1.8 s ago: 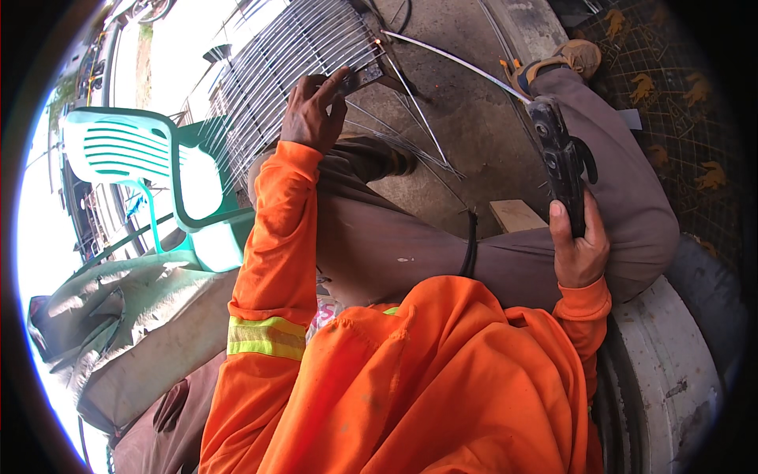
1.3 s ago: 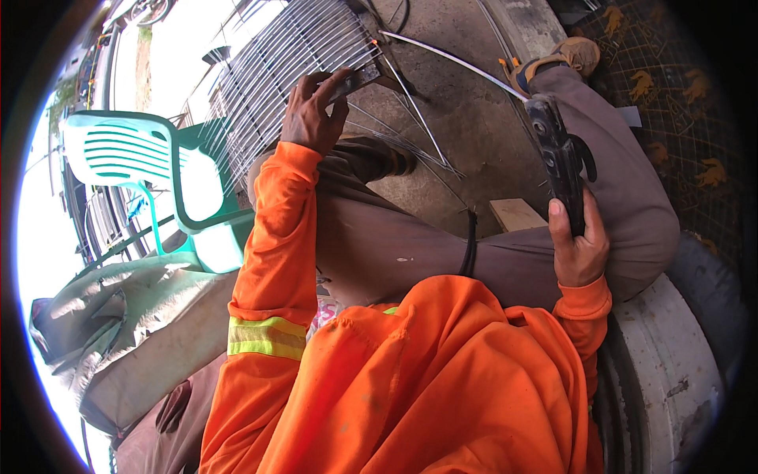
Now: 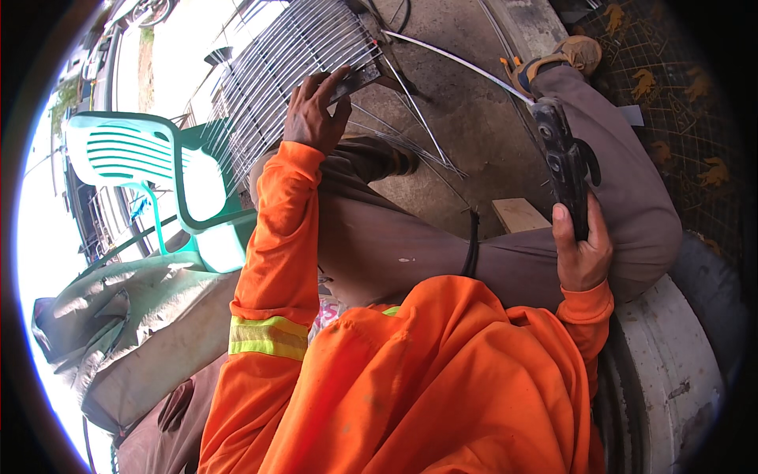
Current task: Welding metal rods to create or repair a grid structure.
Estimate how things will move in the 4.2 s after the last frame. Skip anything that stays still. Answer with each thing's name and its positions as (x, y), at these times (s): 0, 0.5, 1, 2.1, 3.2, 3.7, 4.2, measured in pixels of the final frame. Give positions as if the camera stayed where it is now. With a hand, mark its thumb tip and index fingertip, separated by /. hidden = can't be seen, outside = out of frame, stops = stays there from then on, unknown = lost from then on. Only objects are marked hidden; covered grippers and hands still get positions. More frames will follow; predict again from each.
black electrode holder with welding rod: (565, 166) (565, 166) (565, 169) (555, 167) (546, 75) (524, 53) (513, 48)
right hand: (559, 208)/(572, 180) (558, 208)/(573, 179) (560, 211)/(572, 180) (555, 210)/(568, 181) (547, 104)/(538, 118) (529, 83)/(521, 90) (525, 77)/(514, 83)

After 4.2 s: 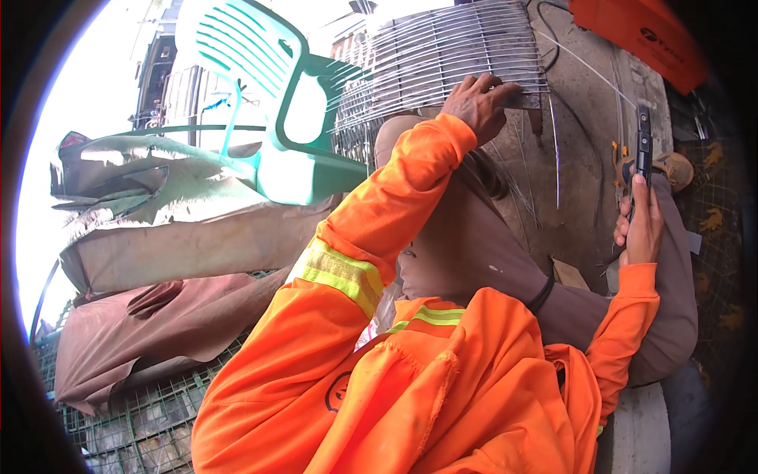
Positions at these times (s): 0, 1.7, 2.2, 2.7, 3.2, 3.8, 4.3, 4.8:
black electrode holder with welding rod: (643, 148) (644, 143) (651, 138) (641, 140) (641, 257) (634, 256) (632, 253) (630, 250)
right hand: (643, 175)/(630, 173) (646, 162)/(635, 162) (645, 155)/(635, 162) (637, 155)/(629, 165) (628, 288)/(642, 271) (620, 288)/(638, 273) (618, 285)/(636, 268) (617, 282)/(634, 267)

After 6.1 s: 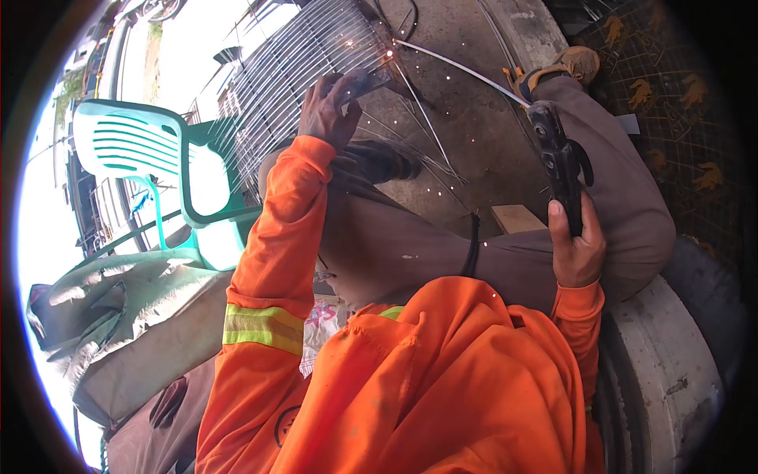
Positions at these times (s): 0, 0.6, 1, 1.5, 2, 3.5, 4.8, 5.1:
black electrode holder with welding rod: (559, 164) (547, 162) (557, 161) (576, 151) (332, 175) hidden (266, 196) (266, 194)
left hand: (354, 103)/(361, 70) (352, 101)/(351, 72) (356, 105)/(358, 70) (364, 104)/(361, 70) (362, 117)/(354, 90) (376, 131)/(384, 133) (371, 125)/(386, 122) (368, 124)/(384, 124)
right hand: (554, 204)/(568, 180) (547, 201)/(559, 177) (553, 200)/(566, 175) (567, 192)/(572, 172) (349, 249)/(359, 191) unknown

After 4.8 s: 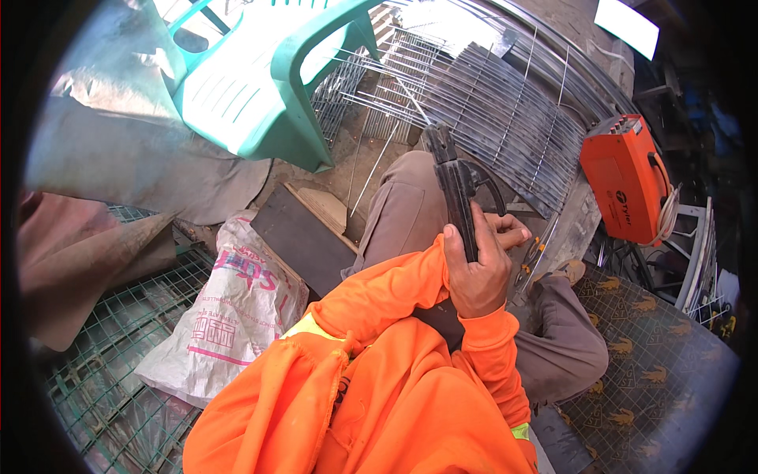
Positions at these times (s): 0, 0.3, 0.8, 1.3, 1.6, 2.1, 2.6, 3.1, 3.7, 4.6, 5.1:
black electrode holder with welding rod: (454, 190) (452, 187) (451, 186) (453, 186) (457, 185) (474, 188) (602, 256) (627, 322) (629, 318) stops
thin metal rod: hidden hidden hidden hidden hidden hidden hidden hidden (394, 80) (378, 73) (288, 19)
left hand: (526, 233)/(524, 236) (527, 232)/(524, 237) (520, 229)/(519, 235) (517, 240)/(516, 245) (515, 243)/(514, 248) (517, 247)/(517, 251) (515, 250)/(516, 244) (384, 120)/(387, 118) (321, 43)/(309, 41) (327, 45)/(318, 46) unknown
right hand: (450, 230)/(473, 205) (448, 229)/(471, 204) (448, 228)/(471, 202) (448, 227)/(470, 201) (450, 227)/(472, 202) (461, 231)/(485, 205) (582, 272)/(586, 250) (634, 319)/(634, 306) (627, 317)/(627, 309) stops

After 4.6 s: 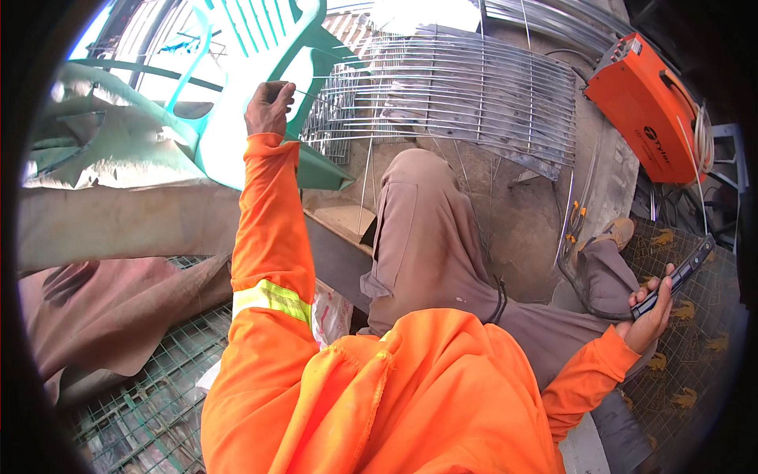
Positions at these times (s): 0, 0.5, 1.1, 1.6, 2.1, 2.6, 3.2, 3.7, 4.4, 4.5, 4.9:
black electrode holder with welding rod: (673, 278) (677, 279) (675, 292) (675, 290) (671, 286) (672, 283) (677, 274) (674, 242) (677, 268) (679, 269) (677, 299)
thin metal rod: (349, 88) (232, 88) (596, 222) (516, 221) (488, 207) hidden hidden hidden hidden hidden hidden
thin metal rod: hidden hidden hidden hidden hidden hidden hidden (344, 75) (251, 49) (278, 40) (440, 203)
left hand: (291, 83)/(287, 86) (86, 101)/(88, 97) (610, 191)/(599, 167) (510, 201)/(506, 195) (494, 273)/(494, 261) (212, 128)/(213, 128) (300, 77)/(300, 72) (259, 102)/(259, 95) (76, 146)/(82, 141) (76, 141)/(86, 132) (389, 203)/(383, 200)
right hand: (671, 279)/(671, 264) (671, 281)/(671, 266) (670, 294)/(671, 279) (670, 293)/(670, 277) (667, 289)/(666, 273) (670, 280)/(671, 267) (668, 274)/(671, 271) (664, 246)/(666, 242) (666, 274)/(666, 260) (668, 275)/(667, 261) (669, 302)/(668, 283)

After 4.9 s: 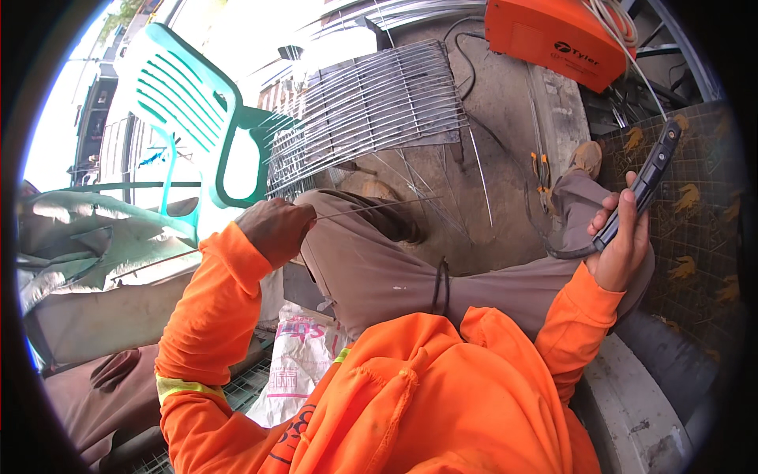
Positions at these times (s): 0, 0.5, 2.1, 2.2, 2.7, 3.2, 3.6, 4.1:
black electrode holder with welding rod: (643, 184) (642, 181) (577, 127) (537, 81) (474, 57) (465, 60) (467, 60) (462, 63)
thin metal rod: (349, 212) (382, 196) (432, 198) hidden hidden hidden hidden hidden
left hand: (305, 228)/(304, 227) (368, 223)/(366, 212) (444, 209)/(438, 204) (399, 190)/(397, 184) (310, 239)/(313, 234) (318, 243)/(321, 233) stops
right hand: (631, 191)/(627, 173) (632, 188)/(626, 168) (570, 167)/(571, 153) (544, 126)/(548, 108) (485, 89)/(491, 71) (477, 86)/(483, 67) stops

